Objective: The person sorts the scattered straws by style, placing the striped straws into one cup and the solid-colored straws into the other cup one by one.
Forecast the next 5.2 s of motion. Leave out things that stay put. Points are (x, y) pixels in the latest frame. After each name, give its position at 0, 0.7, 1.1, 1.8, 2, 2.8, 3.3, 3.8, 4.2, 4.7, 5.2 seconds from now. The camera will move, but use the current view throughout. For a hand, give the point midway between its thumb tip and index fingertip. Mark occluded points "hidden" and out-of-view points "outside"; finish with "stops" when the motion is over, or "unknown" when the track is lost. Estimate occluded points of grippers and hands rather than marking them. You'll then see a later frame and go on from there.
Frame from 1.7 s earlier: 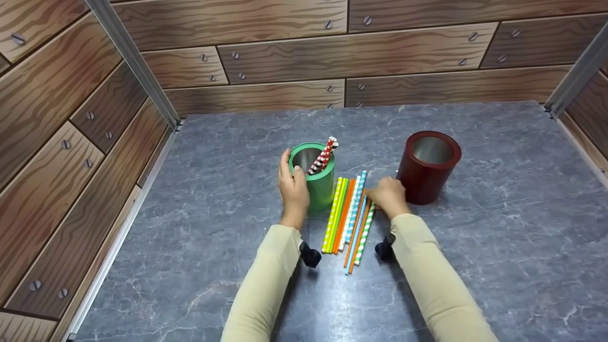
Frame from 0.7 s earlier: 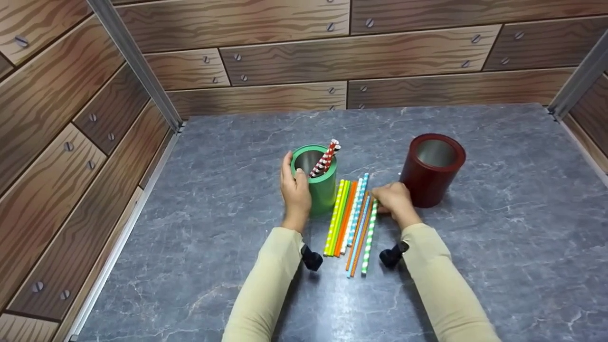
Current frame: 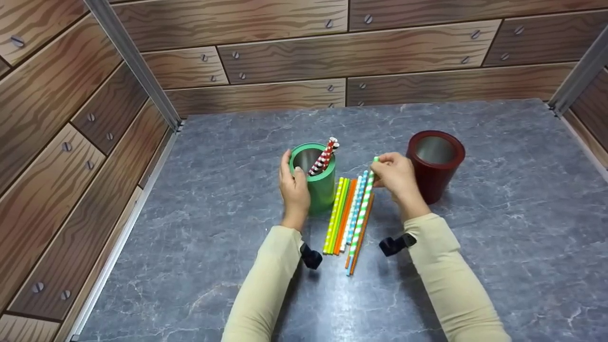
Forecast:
green and white striped straw: (364, 206) (360, 177) (364, 153) (348, 152) (339, 156) (324, 165) stops
right hand: (381, 169) (395, 145) (409, 136) (382, 144) (365, 150) (339, 165) (335, 164) (342, 164) (356, 168) (372, 171) (377, 179)

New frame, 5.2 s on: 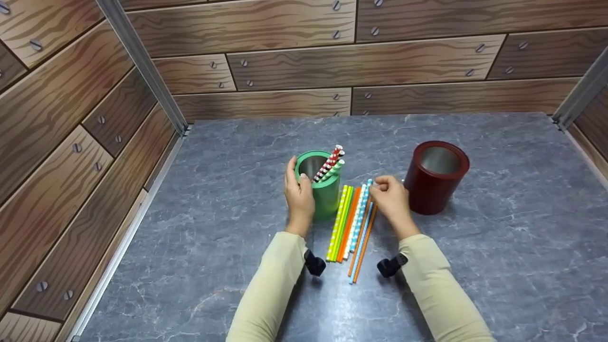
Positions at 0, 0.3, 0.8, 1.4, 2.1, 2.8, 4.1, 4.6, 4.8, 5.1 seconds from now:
blue and white striped straw: (361, 216) (361, 216) (361, 216) (361, 215) (359, 219) (361, 213) (361, 197) (360, 188) (358, 183) (357, 176)
right hand: (381, 188) (380, 190) (378, 193) (378, 195) (371, 199) (377, 191) (381, 170) (383, 159) (383, 155) (386, 149)

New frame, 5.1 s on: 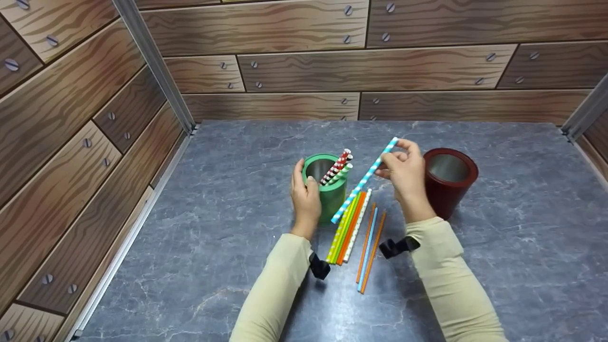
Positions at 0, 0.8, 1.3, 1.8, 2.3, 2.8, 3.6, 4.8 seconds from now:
blue and white striped straw: (365, 181) (372, 157) (359, 163) (344, 170) (338, 172) (336, 168) (334, 166) (339, 171)
right hand: (395, 155) (411, 144) (388, 156) (364, 168) (351, 171) (345, 170) (342, 171) (370, 181)

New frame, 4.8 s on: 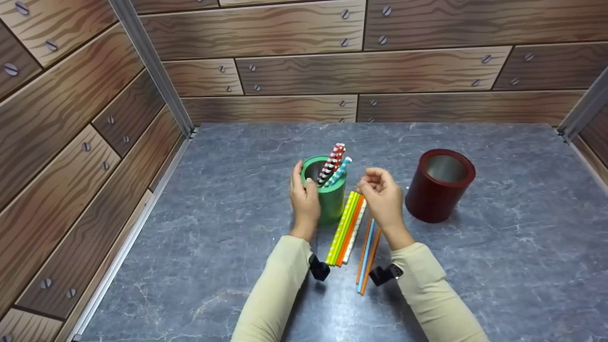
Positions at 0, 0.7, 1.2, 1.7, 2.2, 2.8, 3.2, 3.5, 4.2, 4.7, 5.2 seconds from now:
pale white patterned straw: (356, 227) (356, 227) (356, 226) (355, 227) (356, 226) (357, 226) (359, 228) (359, 224) (361, 220) (362, 210) (362, 199)
thin solid orange straw: (372, 254) (372, 254) (372, 254) (372, 254) (372, 254) (372, 254) (370, 284) (371, 284) (384, 252) stops
right hand: (368, 182) (371, 196) (369, 203) (368, 209) (369, 209) (368, 210) (369, 208) (367, 210) (375, 205) (378, 195) (383, 183)

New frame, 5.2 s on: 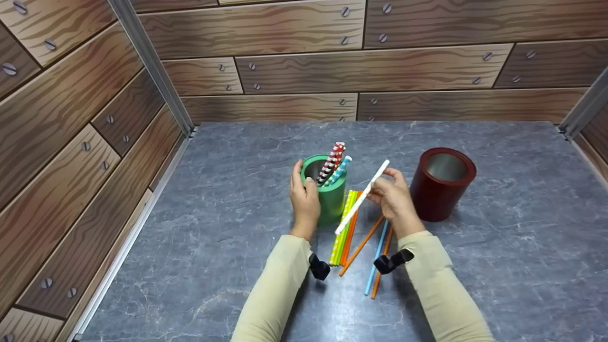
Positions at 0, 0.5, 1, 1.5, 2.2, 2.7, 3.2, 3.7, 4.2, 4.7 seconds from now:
pale white patterned straw: (362, 198) (363, 178) (374, 166) (350, 168) (332, 175) (334, 176) stops
right hand: (384, 182) (393, 171) (401, 163) (367, 168) (345, 174) (350, 176) (363, 186) (355, 207) (355, 210) (354, 215)

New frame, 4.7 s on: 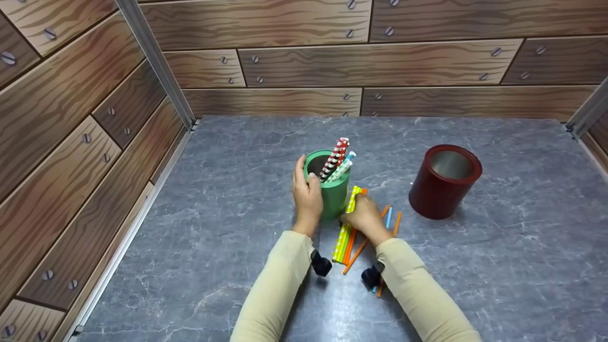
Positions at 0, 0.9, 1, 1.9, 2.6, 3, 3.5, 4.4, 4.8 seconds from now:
yellow and white striped straw: (346, 223) (348, 225) (347, 225) (352, 217) (355, 214) (358, 206) (366, 188) (374, 160) (351, 165)
right hand: (356, 212) (359, 209) (359, 208) (361, 206) (368, 200) (373, 194) (382, 181) (387, 161) (362, 167)

